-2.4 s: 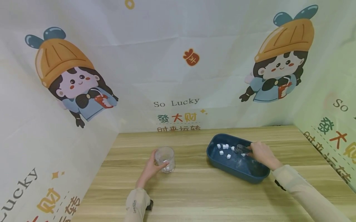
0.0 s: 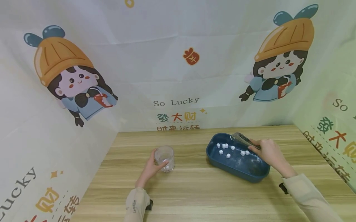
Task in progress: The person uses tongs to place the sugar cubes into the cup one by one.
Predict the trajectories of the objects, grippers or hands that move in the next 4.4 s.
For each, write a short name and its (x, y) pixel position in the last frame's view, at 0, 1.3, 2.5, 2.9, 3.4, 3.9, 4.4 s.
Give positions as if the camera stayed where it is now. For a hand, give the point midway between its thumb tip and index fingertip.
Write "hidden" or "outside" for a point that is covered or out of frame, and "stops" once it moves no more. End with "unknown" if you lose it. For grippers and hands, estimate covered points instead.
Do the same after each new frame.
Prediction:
metal tongs: (243, 140) (231, 133) (203, 134) (193, 134) (182, 138) (173, 141) (171, 144)
white sugar cube: (231, 137) (216, 129) (188, 130) (179, 132) (168, 136) (160, 141) (159, 144)
right hand: (239, 141) (228, 135) (203, 135) (194, 135) (183, 138) (175, 140) (172, 142)

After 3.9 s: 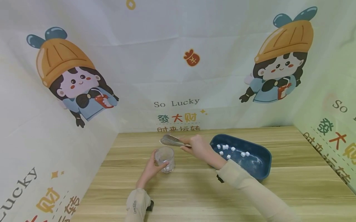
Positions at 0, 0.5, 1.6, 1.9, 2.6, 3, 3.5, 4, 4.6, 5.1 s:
metal tongs: (174, 142) (171, 144) (173, 148) (174, 147) (178, 146) (183, 145) (192, 143) (205, 142) (217, 140) (226, 141)
right hand: (175, 141) (172, 143) (173, 146) (174, 146) (178, 145) (183, 144) (192, 143) (204, 142) (215, 141) (224, 143)

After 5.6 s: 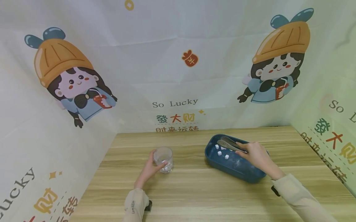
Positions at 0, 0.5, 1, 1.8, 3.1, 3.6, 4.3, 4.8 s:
metal tongs: (230, 144) (234, 147) (236, 149) (235, 154) (234, 157) (236, 156) (239, 154) (240, 152)
white sugar cube: (227, 157) (227, 157) (227, 157) (227, 157) (227, 157) (227, 156) (229, 153) (229, 149)
right hand: (227, 145) (230, 147) (233, 148) (231, 154) (232, 157) (235, 157) (235, 154) (236, 152)

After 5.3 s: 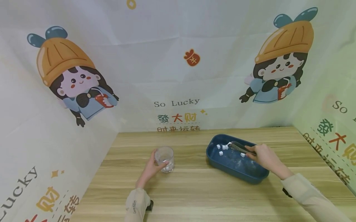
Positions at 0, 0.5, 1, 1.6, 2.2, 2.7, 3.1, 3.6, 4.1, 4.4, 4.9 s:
metal tongs: (240, 148) (238, 144) (233, 142) (229, 140) (223, 140) (218, 142) (215, 143) (211, 143) (208, 142) (205, 142) (200, 143)
white sugar cube: (229, 144) (227, 139) (221, 136) (217, 134) (211, 135) (206, 136) (203, 137) (199, 137) (196, 137) (193, 137) (188, 138)
right hand: (236, 148) (234, 145) (229, 143) (225, 141) (220, 141) (216, 142) (213, 142) (209, 143) (206, 143) (204, 143) (199, 143)

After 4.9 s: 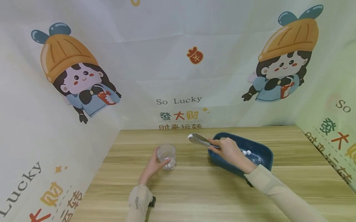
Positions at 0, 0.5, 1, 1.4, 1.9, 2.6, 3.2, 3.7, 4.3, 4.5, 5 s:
metal tongs: (202, 141) (198, 141) (195, 143) (190, 144) (183, 145) (177, 149) (177, 150) (178, 150) (179, 150) (180, 151) (185, 150)
white sugar cube: (190, 136) (186, 137) (183, 138) (178, 140) (172, 141) (166, 146) hidden hidden hidden hidden hidden
right hand: (201, 141) (197, 142) (194, 142) (190, 143) (184, 144) (178, 147) (177, 148) (178, 148) (180, 149) (180, 149) (184, 148)

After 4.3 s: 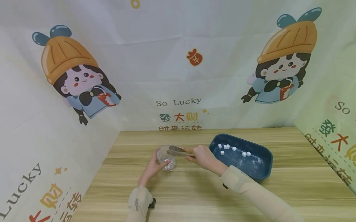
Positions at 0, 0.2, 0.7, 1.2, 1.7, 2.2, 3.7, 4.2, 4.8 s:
metal tongs: (179, 152) (180, 152) (184, 152) (192, 151) (201, 148) (211, 145) (227, 143) (227, 147) (228, 151)
right hand: (179, 150) (180, 150) (184, 150) (190, 149) (199, 148) (208, 145) (223, 143) (225, 147) (226, 152)

